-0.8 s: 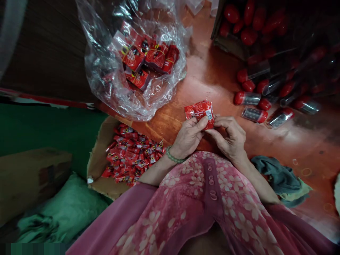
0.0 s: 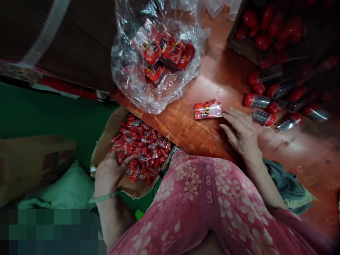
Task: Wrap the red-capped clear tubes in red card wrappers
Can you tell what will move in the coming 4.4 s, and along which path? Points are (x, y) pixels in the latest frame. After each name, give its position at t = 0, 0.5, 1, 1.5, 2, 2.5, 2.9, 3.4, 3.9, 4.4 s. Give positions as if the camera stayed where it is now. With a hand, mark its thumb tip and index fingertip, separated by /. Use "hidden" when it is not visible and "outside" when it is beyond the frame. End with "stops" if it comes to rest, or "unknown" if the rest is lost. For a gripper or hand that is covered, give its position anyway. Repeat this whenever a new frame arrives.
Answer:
red-capped clear tube: (256, 101) (256, 101) (253, 104) (250, 107) (246, 110) (233, 125) (229, 128) (230, 130) (228, 141) (228, 139)
red card wrapper: hidden hidden hidden hidden (214, 116) (215, 124) (212, 127) (212, 130) (211, 140) (213, 137)
left hand: (136, 152)/(130, 154) (212, 120)/(217, 109) (214, 116)/(214, 115) (214, 110)/(211, 114) (222, 121)/(217, 120) (223, 129)/(218, 127) (222, 131)/(219, 130) (224, 133)/(222, 132) (221, 143)/(220, 142) (222, 141)/(221, 141)
right hand: (221, 125)/(220, 117) (217, 120)/(211, 116) (241, 110)/(232, 105) (253, 106)/(245, 96) (246, 114)/(243, 101) (230, 129)/(220, 125) (224, 133)/(215, 127) (224, 137)/(220, 130) (219, 150)/(212, 137) (218, 151)/(215, 135)

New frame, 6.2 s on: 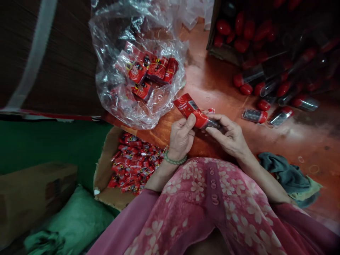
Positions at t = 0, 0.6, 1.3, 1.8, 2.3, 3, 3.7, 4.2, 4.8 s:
red-capped clear tube: (208, 123) (224, 116) (228, 110) (225, 111) (230, 114) (227, 115) (223, 121) (224, 116) (239, 113)
red card wrapper: (190, 110) (186, 109) (201, 123) (200, 117) (196, 113) (198, 115) (200, 122) (200, 123) (204, 126)
left hand: (196, 115)/(201, 122) (195, 111)/(202, 111) (208, 127)/(208, 112) (199, 118)/(200, 116) (197, 110)/(201, 116) (203, 119)/(201, 107) (201, 124)/(202, 124) (204, 126)/(204, 126) (204, 129)/(201, 129)
right hand: (205, 129)/(203, 119) (213, 129)/(217, 119) (209, 117)/(218, 114) (212, 116)/(216, 112) (210, 118)/(220, 111) (207, 115)/(218, 112) (204, 123)/(213, 120) (204, 119)/(215, 117) (226, 122)/(229, 109)

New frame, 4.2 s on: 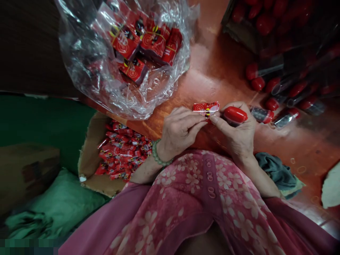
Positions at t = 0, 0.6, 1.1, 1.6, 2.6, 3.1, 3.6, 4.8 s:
red-capped clear tube: (234, 115) (255, 115) (238, 129) (227, 135) (231, 123) (224, 118) (216, 122) (213, 129)
red card wrapper: (205, 119) (208, 123) (209, 128) (208, 132) (213, 125) (210, 109) (207, 107) (202, 116)
left hand: (208, 123)/(208, 122) (209, 127)/(204, 126) (212, 131)/(209, 127) (214, 135)/(212, 134) (220, 130)/(218, 122) (222, 116)/(219, 126) (221, 114)/(216, 123) (219, 116)/(224, 123)
right hand: (210, 116)/(224, 114) (238, 123)/(242, 108) (228, 140)/(219, 121) (221, 144)/(207, 131) (225, 134)/(217, 126) (220, 118)/(219, 112) (226, 111)/(217, 108) (217, 140)/(221, 128)

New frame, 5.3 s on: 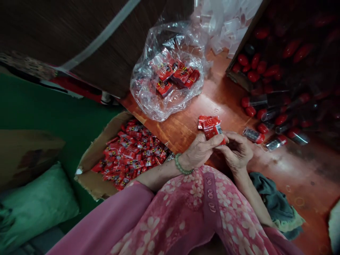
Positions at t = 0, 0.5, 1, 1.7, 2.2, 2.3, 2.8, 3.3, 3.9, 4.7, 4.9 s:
red-capped clear tube: (215, 133) (194, 134) hidden hidden hidden hidden hidden hidden hidden hidden hidden
red card wrapper: (212, 128) (195, 137) hidden hidden hidden hidden hidden hidden hidden hidden hidden
red-capped clear tube: (276, 142) (276, 142) (276, 142) (276, 142) (276, 142) (278, 141) (283, 145) (238, 139) (228, 144) (230, 141) (228, 140)
red card wrapper: hidden hidden hidden hidden hidden hidden (215, 126) (220, 133) (214, 141) stops
left hand: (224, 135)/(226, 143) (204, 143)/(205, 147) unknown
right hand: (215, 146)/(225, 137) (205, 150)/(209, 139) (213, 133)/(209, 127) (217, 132)/(213, 133) (250, 137)/(251, 137) (264, 137)/(274, 136) (276, 144)/(286, 139) (247, 141)/(236, 131) (231, 146)/(218, 142) (229, 141)/(222, 140) (227, 141)/(221, 140)

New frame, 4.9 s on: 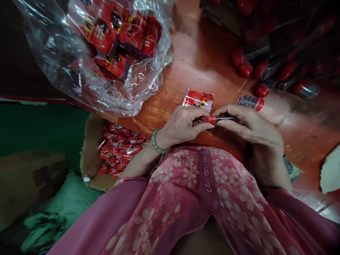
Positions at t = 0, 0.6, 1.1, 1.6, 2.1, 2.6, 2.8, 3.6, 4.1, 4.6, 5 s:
red-capped clear tube: (220, 119) (218, 116) (222, 121) (207, 118) (204, 112) (200, 107) (202, 108) (145, 132) hidden hidden hidden
red card wrapper: (203, 121) (203, 117) (208, 119) (190, 107) (183, 94) (186, 95) (189, 96) (146, 136) hidden hidden hidden
red-capped clear tube: (251, 103) (251, 103) (251, 103) (251, 103) (251, 103) (251, 103) (251, 103) (251, 103) (251, 103) (251, 103) (243, 103)
left hand: (215, 128)/(211, 122) (212, 123)/(209, 123) (207, 129)/(204, 108) (198, 115)/(197, 117) (194, 106)/(195, 103) (195, 101)/(204, 104) (200, 100)/(211, 106) (155, 141)/(162, 133) (163, 132)/(162, 115) (199, 111)/(205, 109) (207, 108)/(206, 106)
right hand: (218, 124)/(212, 122) (212, 120)/(212, 120) (231, 113)/(223, 119) (207, 130)/(206, 116) (203, 122)/(204, 109) (201, 118)/(205, 109) (201, 121)/(209, 109) (208, 122)/(210, 110) (204, 114)/(200, 107) (213, 116)/(205, 109) (240, 106)/(237, 96)

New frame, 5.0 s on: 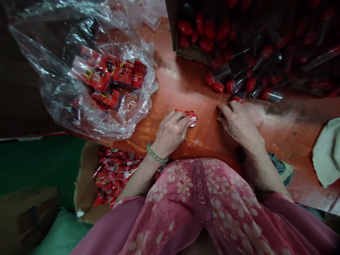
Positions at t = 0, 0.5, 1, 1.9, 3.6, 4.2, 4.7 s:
red-capped clear tube: (223, 113) (229, 125) (221, 124) (206, 136) (191, 124) (183, 119) (183, 119)
red card wrapper: hidden (184, 120) (190, 133) (189, 138) hidden (167, 100) (164, 99)
left hand: (192, 122)/(191, 120) (188, 118)/(186, 121) (195, 138)/(192, 135) (198, 140)/(194, 139) unknown
right hand: (221, 116)/(218, 108) (234, 119)/(228, 111) (228, 128)/(231, 117) (216, 138)/(208, 134) (197, 128)/(198, 120) (184, 128)/(191, 124) (184, 126)/(192, 121)

